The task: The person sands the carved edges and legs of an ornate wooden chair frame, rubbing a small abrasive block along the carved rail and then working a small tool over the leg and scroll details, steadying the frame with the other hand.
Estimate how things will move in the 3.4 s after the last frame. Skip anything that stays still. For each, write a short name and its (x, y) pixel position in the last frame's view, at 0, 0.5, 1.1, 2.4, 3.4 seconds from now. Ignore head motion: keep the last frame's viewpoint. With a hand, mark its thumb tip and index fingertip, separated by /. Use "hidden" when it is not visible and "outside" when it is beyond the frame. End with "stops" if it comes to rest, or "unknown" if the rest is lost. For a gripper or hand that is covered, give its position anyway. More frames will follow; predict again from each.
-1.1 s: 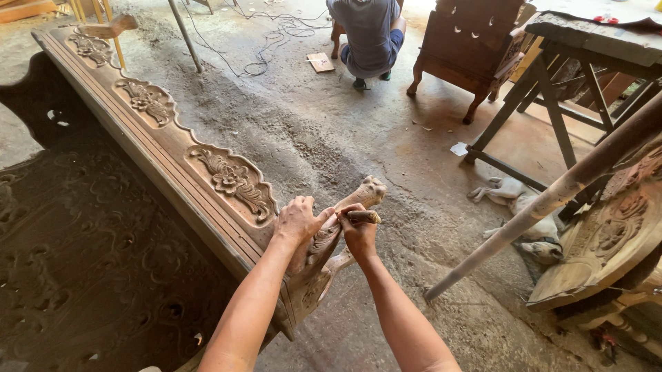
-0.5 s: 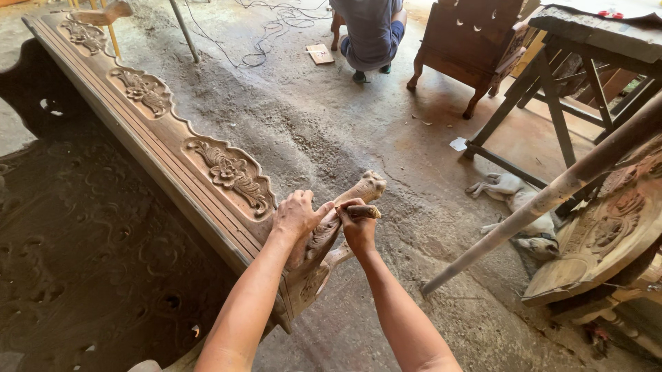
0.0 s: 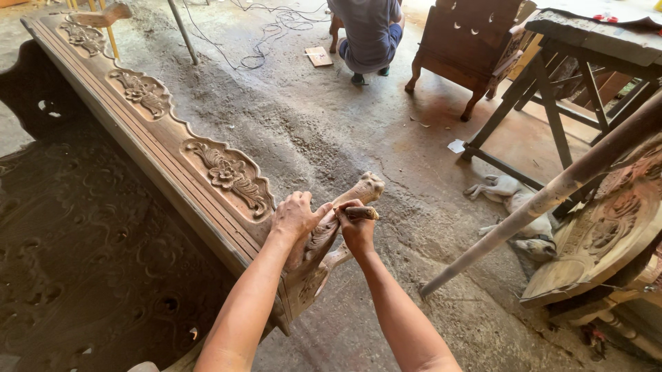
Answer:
wooden-handled carving chisel: (360, 213) (359, 213) (366, 194) (359, 182) (335, 192)
right hand: (335, 208)/(339, 206) (335, 208)/(339, 207) (345, 206)/(346, 208) (344, 202)/(345, 206) (334, 194)/(339, 200)

